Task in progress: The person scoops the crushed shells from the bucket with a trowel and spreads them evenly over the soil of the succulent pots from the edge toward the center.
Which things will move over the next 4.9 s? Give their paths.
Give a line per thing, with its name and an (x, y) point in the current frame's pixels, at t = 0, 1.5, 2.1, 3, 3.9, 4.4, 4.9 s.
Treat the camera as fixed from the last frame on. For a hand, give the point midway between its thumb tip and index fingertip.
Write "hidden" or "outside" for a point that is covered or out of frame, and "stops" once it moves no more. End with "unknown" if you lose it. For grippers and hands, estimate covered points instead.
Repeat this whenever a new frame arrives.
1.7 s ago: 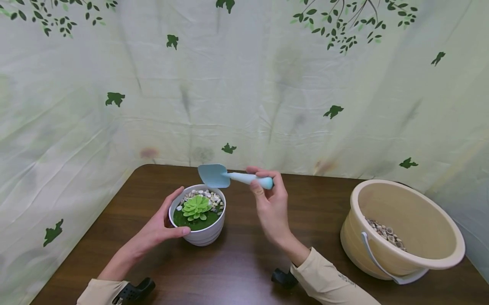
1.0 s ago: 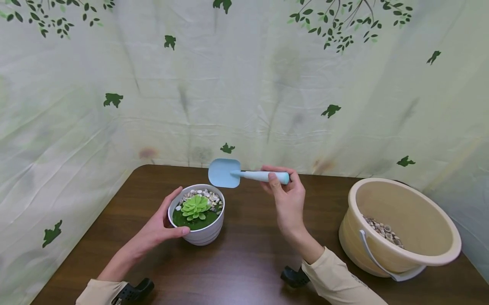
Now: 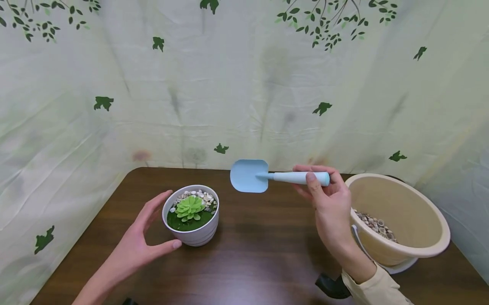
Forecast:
light blue trowel: (274, 176) (368, 167) (399, 173) (393, 199) (399, 210) (396, 221) (395, 220)
left hand: (170, 217) (262, 224) (294, 219) (325, 202) (351, 201) stops
right hand: (302, 172) (409, 147) (447, 149) (406, 177) (397, 193) (391, 193) (385, 196)

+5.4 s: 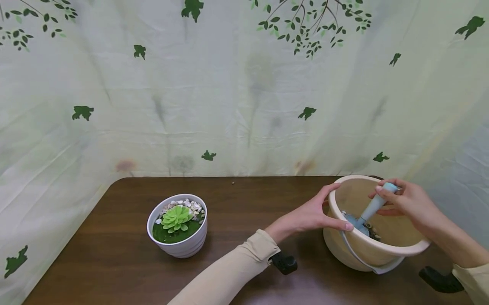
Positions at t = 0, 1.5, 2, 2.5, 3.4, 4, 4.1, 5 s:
light blue trowel: (368, 213) (396, 201) (396, 200) (397, 200) (381, 193) (369, 188) (366, 187) (340, 186)
left hand: (338, 203) (337, 202) (335, 201) (331, 205) (307, 226) (279, 238) (274, 240) (223, 257)
right hand: (369, 190) (429, 189) unknown

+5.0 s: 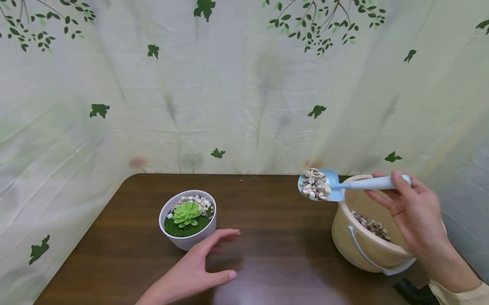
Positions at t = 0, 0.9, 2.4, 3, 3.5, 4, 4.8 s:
light blue trowel: (350, 186) (322, 185) (273, 198) (261, 200) (249, 196) (244, 194) (244, 193)
left hand: (231, 252) (188, 261) (157, 219) (169, 213) (172, 213) stops
right hand: (387, 180) (359, 179) (299, 182) (286, 184) (273, 182) (265, 180) (264, 179)

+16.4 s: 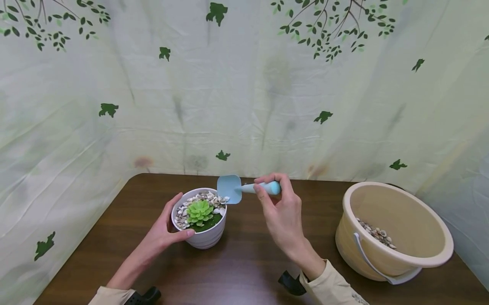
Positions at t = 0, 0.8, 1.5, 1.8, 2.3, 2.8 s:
light blue trowel: (244, 188) (243, 190) (240, 190) (239, 188) (253, 185) (273, 183)
left hand: (181, 210) (183, 210) (181, 210) (180, 211) (176, 214) (167, 231)
right hand: (252, 186) (250, 192) (248, 196) (249, 196) (269, 185) (296, 180)

